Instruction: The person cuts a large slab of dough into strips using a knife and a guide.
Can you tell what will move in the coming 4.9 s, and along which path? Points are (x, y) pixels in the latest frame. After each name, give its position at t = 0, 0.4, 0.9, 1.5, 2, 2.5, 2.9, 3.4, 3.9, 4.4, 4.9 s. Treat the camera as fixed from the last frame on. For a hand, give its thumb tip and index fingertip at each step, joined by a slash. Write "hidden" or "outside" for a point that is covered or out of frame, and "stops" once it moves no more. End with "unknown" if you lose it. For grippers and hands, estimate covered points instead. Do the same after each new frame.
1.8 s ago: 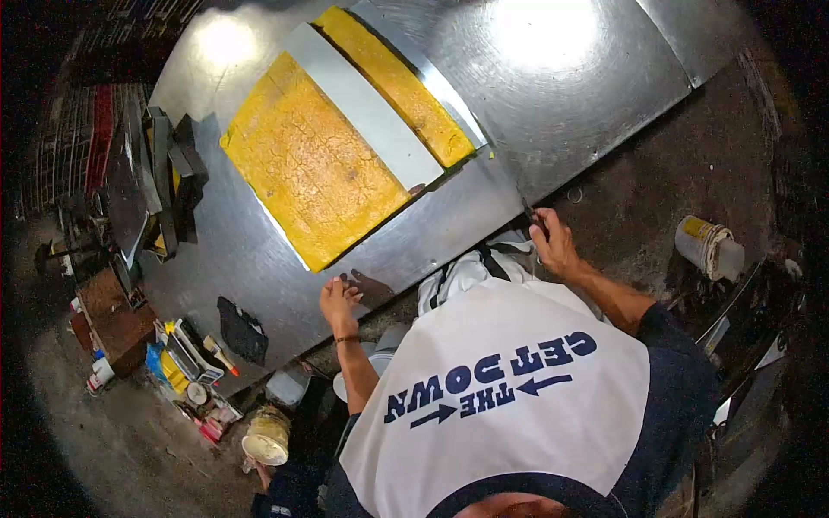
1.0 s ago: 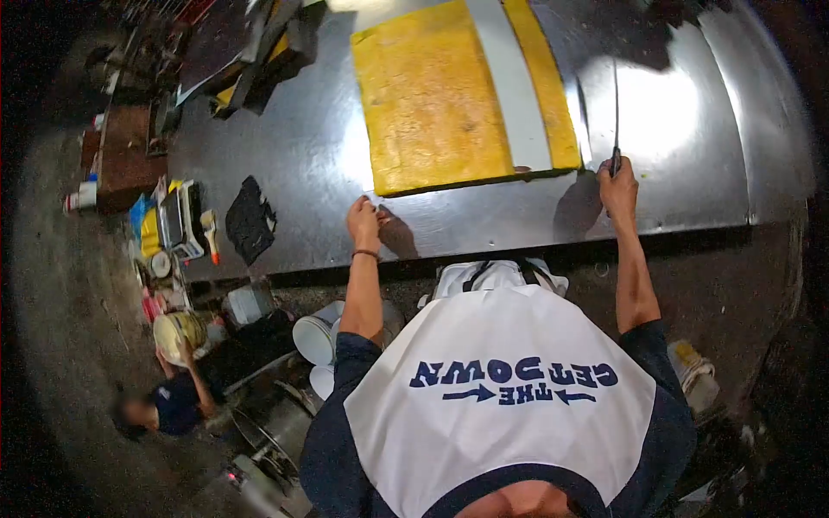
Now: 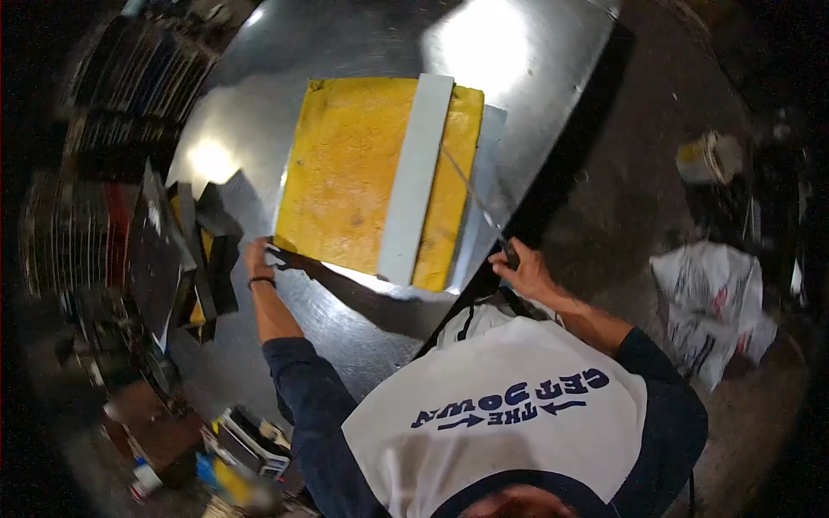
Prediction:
long pale guide board: (416, 176) (416, 176) (409, 155) (376, 153) (297, 196) (335, 296) (355, 276) (353, 254) (352, 251) stops
long black-handled knife: (482, 207) (538, 139) (532, 103) (520, 112) (482, 58) (374, 46) (445, 60) (408, 221) stops
left hand: (256, 237)/(250, 238) (375, 153)/(349, 124) (436, 146)/(425, 100) (404, 146)/(382, 97) (322, 169)/(271, 130) (335, 262)/(271, 254) (315, 241)/(276, 258) (319, 225)/(281, 236) (317, 223)/(281, 234) (314, 227)/(281, 239) (316, 228)/(282, 241)
right hand: (497, 263)/(507, 252) (555, 186)/(559, 176) (560, 127)/(552, 111) (559, 131)/(548, 113) (510, 78)/(500, 68) (391, 63)/(388, 58) (473, 114)/(476, 106) (439, 279)/(446, 263) (437, 281)/(445, 264) (443, 275)/(449, 261) (443, 275)/(446, 260)

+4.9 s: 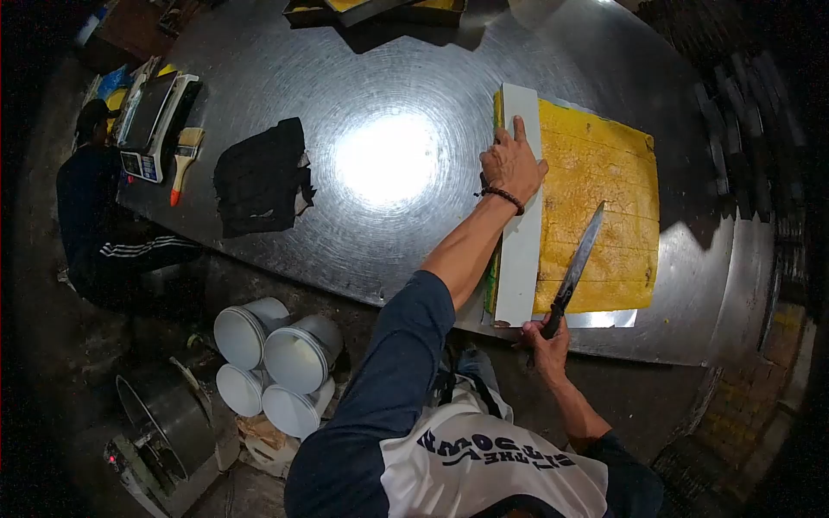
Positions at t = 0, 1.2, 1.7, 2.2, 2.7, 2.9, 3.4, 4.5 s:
long pale guide board: (521, 205) (520, 223) (525, 228) (525, 217) stops
long black-handled knife: (574, 269) (573, 282) (584, 262) (561, 159) (554, 142) (556, 140) (554, 149) (554, 165)
left hand: (543, 168)/(512, 121) (471, 310)/(473, 291) (518, 282)/(507, 223) (523, 255)/(530, 183) stops
right hand: (527, 323)/(542, 321) (527, 322)/(542, 320) (557, 314)/(561, 310) (558, 193)/(558, 184) (541, 181)/(552, 167) (551, 175)/(551, 161) (546, 177)/(550, 166) (552, 194)/(547, 190)

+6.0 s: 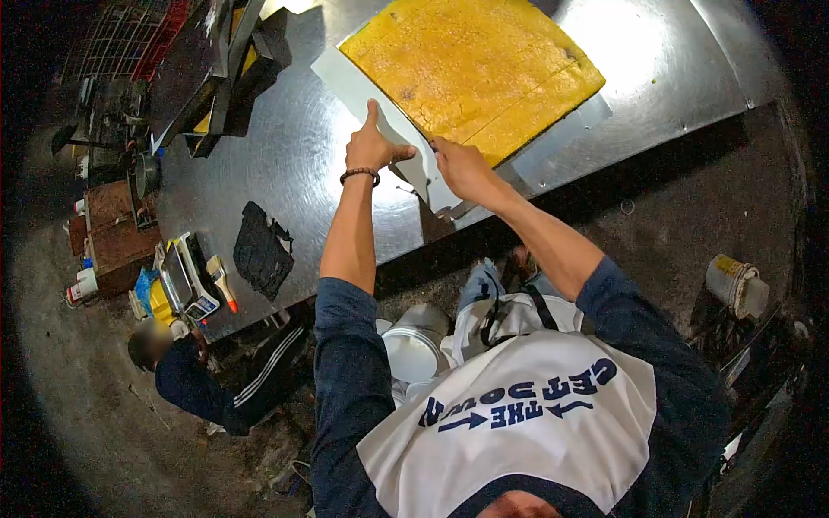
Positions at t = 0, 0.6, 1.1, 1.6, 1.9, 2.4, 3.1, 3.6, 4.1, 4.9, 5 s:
long pale guide board: (386, 129) (393, 134) (394, 133) (393, 135) (389, 130) (388, 109) (410, 98) (412, 101) (419, 104) (410, 93) (410, 93)
long black-handled knife: (426, 137) (471, 186) (507, 231) (542, 258) (494, 178) (473, 115) (490, 98) (486, 101) (485, 103) (375, 37) (377, 36)
left hand: (414, 154)/(369, 104) (416, 153)/(369, 102) (419, 154)/(372, 108) (419, 153)/(371, 107) (412, 119)/(353, 103) (413, 102)/(352, 89) (439, 90)/(376, 78) (439, 90)/(377, 77) (436, 103)/(379, 75) (430, 108)/(379, 72) (431, 109)/(379, 71)
right hand: (444, 161)/(439, 149) (490, 212)/(484, 191) (520, 256)/(514, 230) (567, 299)/(564, 273) (490, 215)/(501, 207) (477, 183)/(487, 180) (493, 165)/(503, 162) (493, 166)/(503, 162) (494, 167)/(505, 163) (392, 52)/(391, 44) (393, 53)/(392, 45)

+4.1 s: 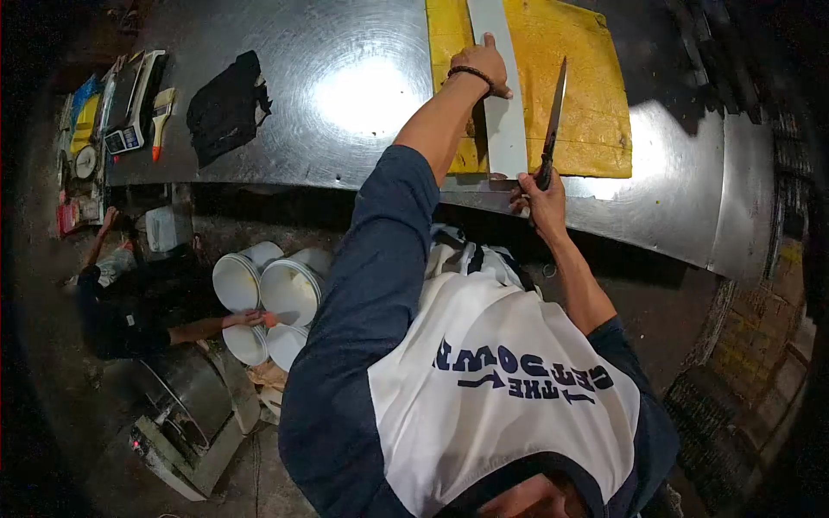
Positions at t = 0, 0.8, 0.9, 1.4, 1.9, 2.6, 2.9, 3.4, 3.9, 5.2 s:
long black-handled knife: (553, 126) (514, 9) (516, 10) (514, 14) (519, 33) (528, 57) (533, 81) (536, 94) (537, 132) (534, 217)
right hand: (522, 175)/(529, 178) (517, 31)/(517, 24) (518, 32)/(517, 26) (519, 37)/(518, 32) (522, 47)/(520, 46) (530, 66)/(527, 66) (536, 90)/(532, 88) (538, 118)/(531, 111) (538, 151)/(536, 142) (529, 249)/(539, 225)

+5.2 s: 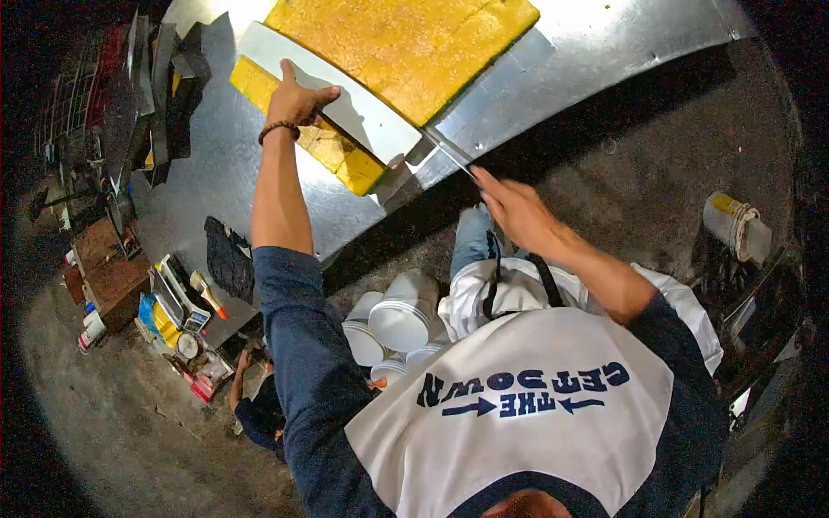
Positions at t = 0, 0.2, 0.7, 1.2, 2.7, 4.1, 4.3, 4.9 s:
long pale guide board: (332, 93) (332, 93) (321, 89) (313, 65) (349, 53) (339, 48) stops
long black-handled knife: (461, 163) (465, 166) (442, 113) (404, 41) (410, 35) outside outside (303, 3)
left hand: (341, 92)/(283, 65) (339, 92)/(283, 65) (335, 72)/(274, 63) (332, 43)/(273, 46) (370, 37)/(308, 26) (352, 50)/(299, 27) stops
right hand: (484, 196)/(472, 166) (491, 201)/(481, 174) (440, 153)/(458, 143) (416, 119)/(433, 115) (433, 104)/(450, 99) (323, 13)/(322, 3) (311, 11)/(310, 4) (315, 11)/(317, 9)

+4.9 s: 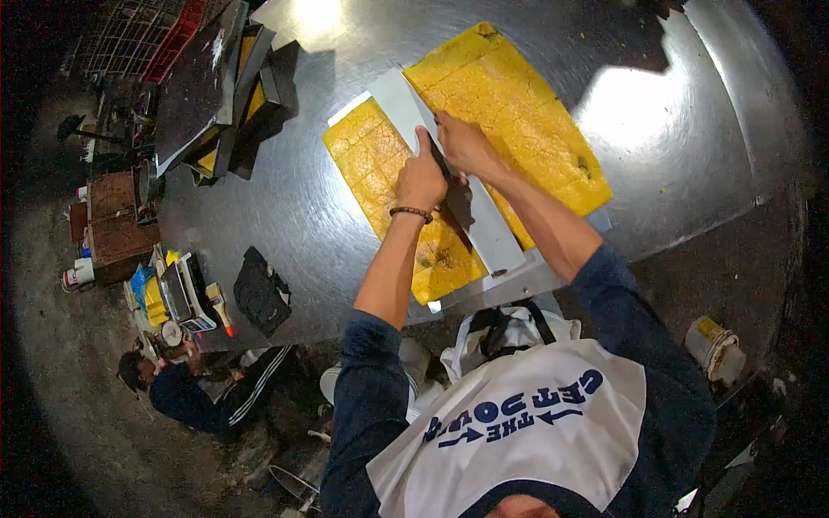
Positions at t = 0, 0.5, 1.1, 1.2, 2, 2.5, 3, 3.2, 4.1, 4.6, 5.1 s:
long pale guide board: (446, 170) (447, 172) (449, 173) (449, 173) (448, 176) (452, 178) (454, 182) (456, 183) (458, 183) (455, 180) (482, 156)
long black-handled knife: (430, 110) (435, 116) (448, 130) (447, 131) (483, 180) (501, 206) (539, 272) (538, 270) (571, 325) (518, 204) (564, 175)
left hand: (460, 176)/(416, 129) (459, 177)/(416, 128) (438, 168)/(419, 127) (434, 167)/(417, 127) (462, 181)/(415, 129) (464, 184)/(418, 133) (466, 183)/(418, 132) (467, 184)/(420, 134) (464, 182)/(420, 129) (467, 157)/(413, 126) (497, 139)/(442, 109)
right hand: (440, 127)/(439, 121) (445, 130)/(444, 126) (454, 143)/(455, 147) (452, 140)/(452, 141) (489, 194)/(486, 183) (510, 230)/(506, 215) (542, 284)/(538, 264) (543, 285)/(540, 267) (583, 359)/(585, 338) (518, 265)/(529, 260) (550, 241)/(557, 240)

